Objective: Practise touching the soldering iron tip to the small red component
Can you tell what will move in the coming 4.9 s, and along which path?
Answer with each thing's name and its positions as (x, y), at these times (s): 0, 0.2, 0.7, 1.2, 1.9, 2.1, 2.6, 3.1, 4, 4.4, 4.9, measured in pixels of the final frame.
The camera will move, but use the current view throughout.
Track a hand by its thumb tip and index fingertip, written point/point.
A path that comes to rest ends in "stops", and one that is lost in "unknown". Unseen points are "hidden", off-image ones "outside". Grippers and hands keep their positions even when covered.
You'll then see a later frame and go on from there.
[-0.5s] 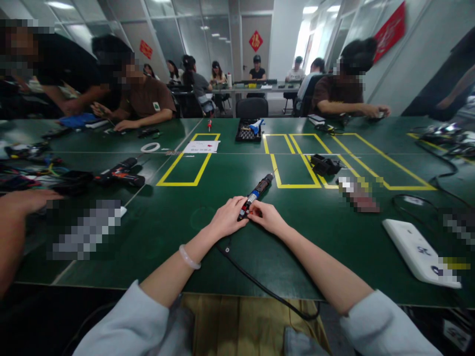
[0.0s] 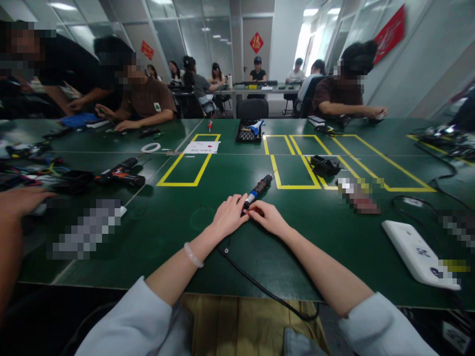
black and blue corded soldering tool: (255, 194) (245, 189) (188, 177) (184, 178) (182, 180) (182, 180) (182, 180) (182, 180) (197, 179) (235, 187) (252, 194)
small red component: (246, 211) (233, 206) (203, 195) (177, 185) (245, 213) (245, 213) (249, 210) (246, 212) (245, 214) (246, 211) (250, 211)
left hand: (249, 214)/(248, 195) (239, 209)/(236, 190) (189, 193)/(181, 184) (184, 186)/(180, 187) (246, 214)/(250, 203) (247, 214)/(250, 203) (248, 214)/(250, 211) (226, 194)/(226, 187) (201, 196)/(193, 189) (234, 208)/(230, 193) (247, 218)/(247, 198)

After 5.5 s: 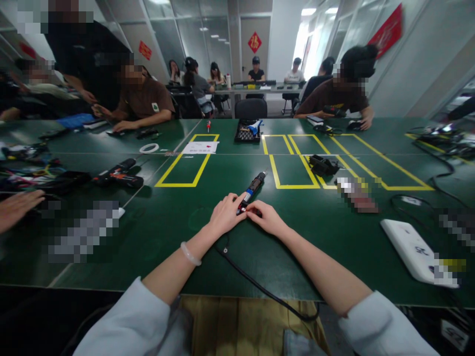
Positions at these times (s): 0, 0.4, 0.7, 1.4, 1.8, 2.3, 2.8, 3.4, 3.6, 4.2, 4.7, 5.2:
black and blue corded soldering tool: (250, 193) (229, 181) (192, 176) (181, 176) (178, 181) (178, 181) (178, 181) (178, 181) (178, 181) (180, 180) (188, 179) (232, 187)
small red component: (244, 210) hidden hidden hidden (224, 197) (245, 213) (246, 210) (245, 210) (245, 211) (244, 214) (243, 215) (246, 209)
left hand: (247, 212)/(247, 194) (226, 200)/(224, 185) (193, 192)/(187, 181) (179, 191)/(176, 189) (225, 198)/(227, 195) (246, 215)/(250, 206) (246, 213)/(248, 208) (246, 213)/(247, 212) (236, 202)/(238, 203) (182, 191)/(174, 184) (195, 194)/(186, 185) (233, 208)/(229, 192)

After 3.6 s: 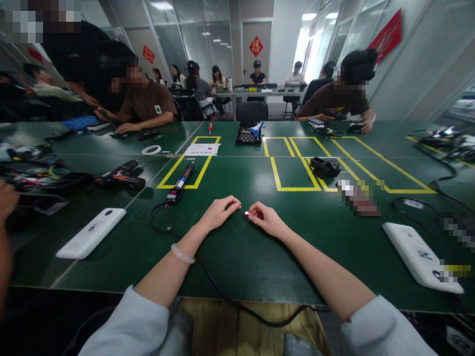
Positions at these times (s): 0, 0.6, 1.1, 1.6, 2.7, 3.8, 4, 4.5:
black and blue corded soldering tool: (181, 183) (182, 182) (191, 182) (234, 190) (250, 196) (190, 178) stops
left hand: (237, 204)/(240, 206) (184, 193)/(176, 186) (197, 196)/(188, 187) (235, 210)/(230, 194) (247, 220)/(247, 200) (190, 194)/(184, 184) (187, 194)/(182, 185) (196, 189)/(195, 188)

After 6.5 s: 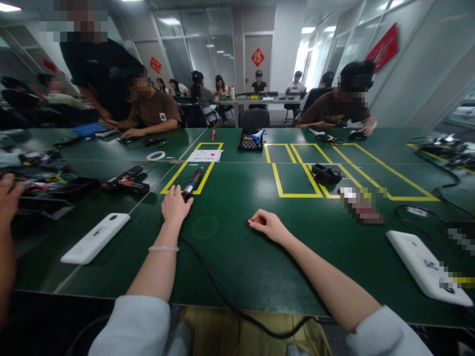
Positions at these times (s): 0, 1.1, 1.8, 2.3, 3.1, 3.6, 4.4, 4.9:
black and blue corded soldering tool: (191, 185) (250, 200) (256, 202) (253, 199) (195, 186) (193, 185) (188, 189) (188, 189)
small red component: (248, 222) (251, 220) hidden hidden hidden hidden (239, 216) (249, 221)
left hand: (192, 197)/(182, 186) (244, 222)/(246, 205) (252, 226)/(252, 206) (247, 219)/(245, 201) (191, 200)/(185, 191) (188, 203)/(184, 196) (239, 217)/(242, 208) (249, 226)/(249, 218)

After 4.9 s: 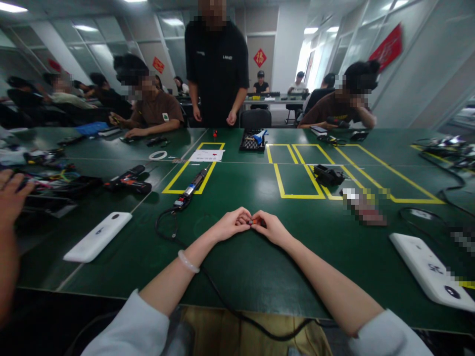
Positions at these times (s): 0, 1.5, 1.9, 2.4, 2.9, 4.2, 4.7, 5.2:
black and blue corded soldering tool: (191, 189) (193, 186) (200, 188) (247, 199) (257, 205) (194, 186) (188, 186) (185, 189)
small red component: (251, 222) (251, 223) (251, 222) (252, 219) (253, 225) hidden hidden (216, 200)
left hand: (252, 228)/(251, 219) (191, 201)/(185, 193) (202, 204)/(197, 196) (244, 221)/(242, 204) (252, 229)/(252, 208) (192, 200)/(186, 191) (187, 202)/(182, 196) (219, 202)/(218, 201)

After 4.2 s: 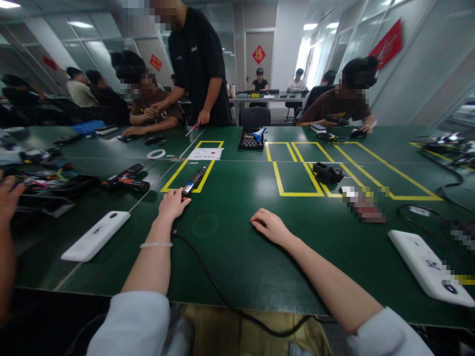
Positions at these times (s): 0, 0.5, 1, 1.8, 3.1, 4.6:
black and blue corded soldering tool: (191, 184) (185, 184) stops
small red component: hidden hidden (214, 198) (251, 221) (249, 217) (247, 222)
left hand: (189, 198)/(184, 189) (184, 200)/(179, 195) (216, 200)/(216, 199) (250, 224)/(251, 216) (248, 221)/(249, 219) (184, 204)/(179, 192)

